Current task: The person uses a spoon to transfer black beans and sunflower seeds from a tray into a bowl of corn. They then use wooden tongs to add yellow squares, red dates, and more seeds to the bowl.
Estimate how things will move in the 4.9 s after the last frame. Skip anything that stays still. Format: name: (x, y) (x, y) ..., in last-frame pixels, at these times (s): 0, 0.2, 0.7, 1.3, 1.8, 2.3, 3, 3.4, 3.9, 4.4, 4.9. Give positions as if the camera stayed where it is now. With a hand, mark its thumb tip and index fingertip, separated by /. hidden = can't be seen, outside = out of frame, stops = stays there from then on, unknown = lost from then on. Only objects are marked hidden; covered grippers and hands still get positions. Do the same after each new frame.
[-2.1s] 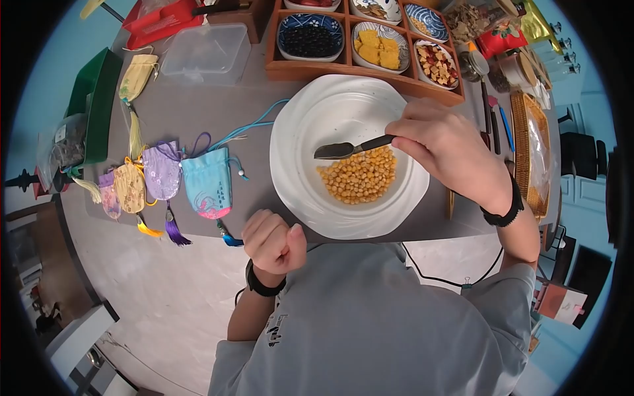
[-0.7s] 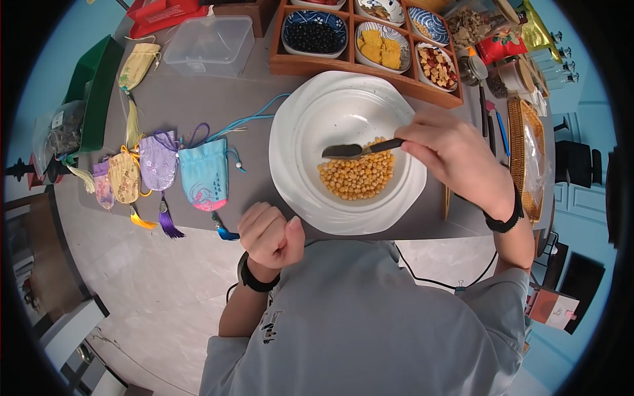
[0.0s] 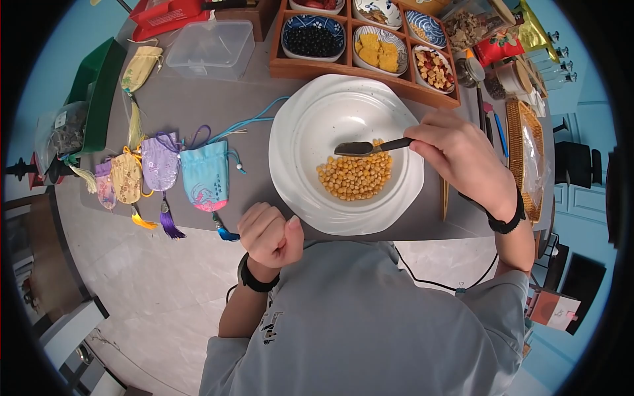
metal spoon with black handle: (381, 148) (371, 151) (372, 154) (392, 150) (404, 139) (411, 146) (414, 146) (432, 137) (465, 183) (455, 193) (440, 196)
right hand: (418, 147)/(413, 135) (410, 151)/(403, 138) (410, 151)/(407, 140) (427, 150)/(422, 139) (441, 144)/(437, 132) (445, 152)/(442, 140) (452, 158)/(451, 150) (470, 157)/(474, 148) (447, 208)/(465, 193) (448, 213)/(463, 196) (440, 206)/(453, 192)

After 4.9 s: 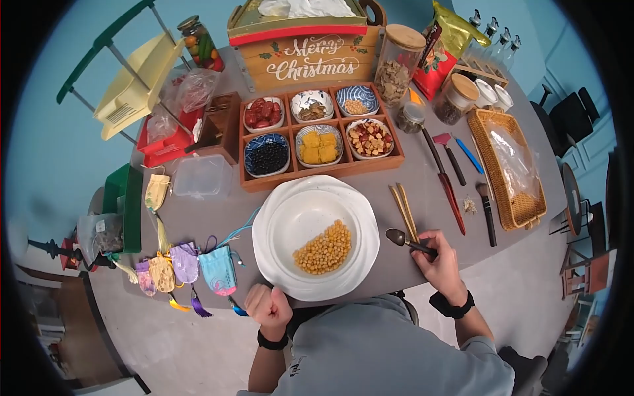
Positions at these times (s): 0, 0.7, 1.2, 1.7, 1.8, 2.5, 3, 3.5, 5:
metal spoon with black handle: (412, 245) (304, 144) (269, 136) (272, 134) (273, 141) (279, 147) (278, 157) (280, 155) (308, 223)
spoonful of black beans: hidden hidden hidden hidden hidden hidden (257, 161) (257, 158) (288, 236)
right hand: (415, 253)/(423, 237) (345, 143)/(338, 133) (301, 136)/(284, 126) (307, 134)/(285, 121) (308, 136)/(286, 124) (302, 144)/(301, 139) (299, 150)/(305, 150) (303, 147)/(310, 149) (334, 210)/(331, 205)

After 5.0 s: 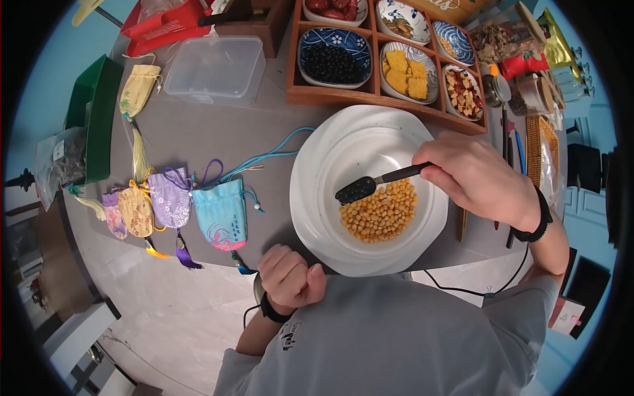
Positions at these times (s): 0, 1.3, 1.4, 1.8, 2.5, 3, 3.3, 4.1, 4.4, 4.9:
metal spoon with black handle: (384, 178) (402, 158) (394, 150) (397, 163) (415, 161) (387, 171) (415, 109) (374, 61) (364, 68) (379, 56)
spoonful of black beans: hidden hidden hidden hidden hidden hidden hidden hidden (329, 67) (345, 50)
right hand: (429, 174)/(428, 166) (450, 167)/(448, 152) (442, 161)/(438, 145) (447, 168)/(444, 156) (458, 169)/(457, 154) (442, 177)/(433, 161) (470, 128)/(470, 110) (412, 58)/(410, 52) (400, 66)/(406, 74) (421, 62)/(420, 70)

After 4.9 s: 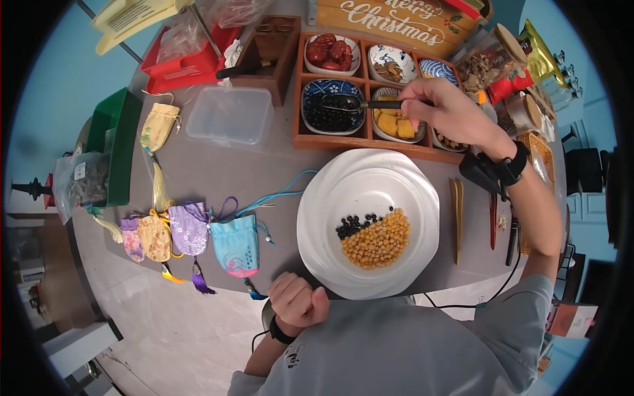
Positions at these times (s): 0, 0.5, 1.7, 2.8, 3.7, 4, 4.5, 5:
metal spoon with black handle: (369, 104) (404, 128) (404, 189) (412, 196) (413, 196) (417, 198) (405, 218) (402, 204)
spoonful of black beans: (340, 102) (375, 127) (380, 203) (383, 214) stops
right hand: (405, 105)/(405, 112) (438, 129)/(435, 134) (440, 182)/(434, 173) (459, 210)/(450, 192) (459, 216)/(451, 196) (463, 218)/(455, 198) (448, 222)/(442, 211) (443, 211)/(438, 199)

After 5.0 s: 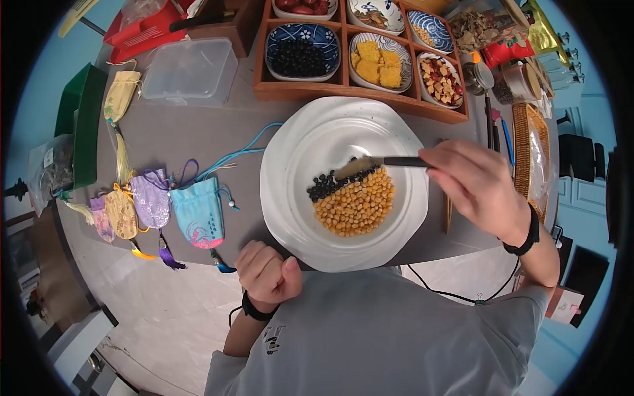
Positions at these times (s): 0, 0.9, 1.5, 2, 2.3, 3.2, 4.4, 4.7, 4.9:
metal spoon with black handle: (384, 161) (402, 145) (384, 156) (365, 162) (359, 173) (354, 170) (439, 156) (475, 182) (482, 199)
right hand: (434, 172)/(430, 157) (454, 164)/(447, 147) (443, 177)/(431, 154) (425, 180)/(411, 158) (423, 191)/(410, 167) (416, 185)/(400, 165) (465, 189)/(470, 169) (478, 213)/(480, 193) (480, 223)/(480, 209)

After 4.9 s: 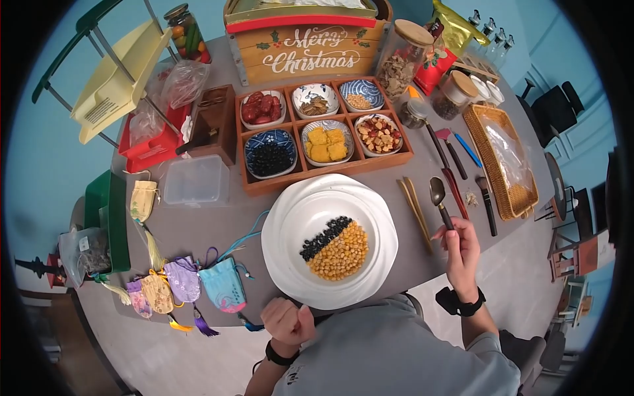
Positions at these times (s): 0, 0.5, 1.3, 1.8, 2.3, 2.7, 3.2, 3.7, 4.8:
metal spoon with black handle: (443, 211) (405, 88) (383, 80) (380, 99) (376, 104) (382, 99) (376, 154) (330, 210) (323, 209)
spoonful of pale seeds: hidden hidden hidden hidden (357, 99) (363, 92) (346, 157) (308, 223) (300, 231)
right hand: (449, 231)/(445, 219) (431, 105)/(429, 95) (402, 87)/(396, 77) (402, 99)/(401, 98) (398, 103)/(397, 109) (405, 101)/(403, 107) (403, 148)/(397, 150) (360, 193)/(357, 193) (354, 196)/(349, 189)

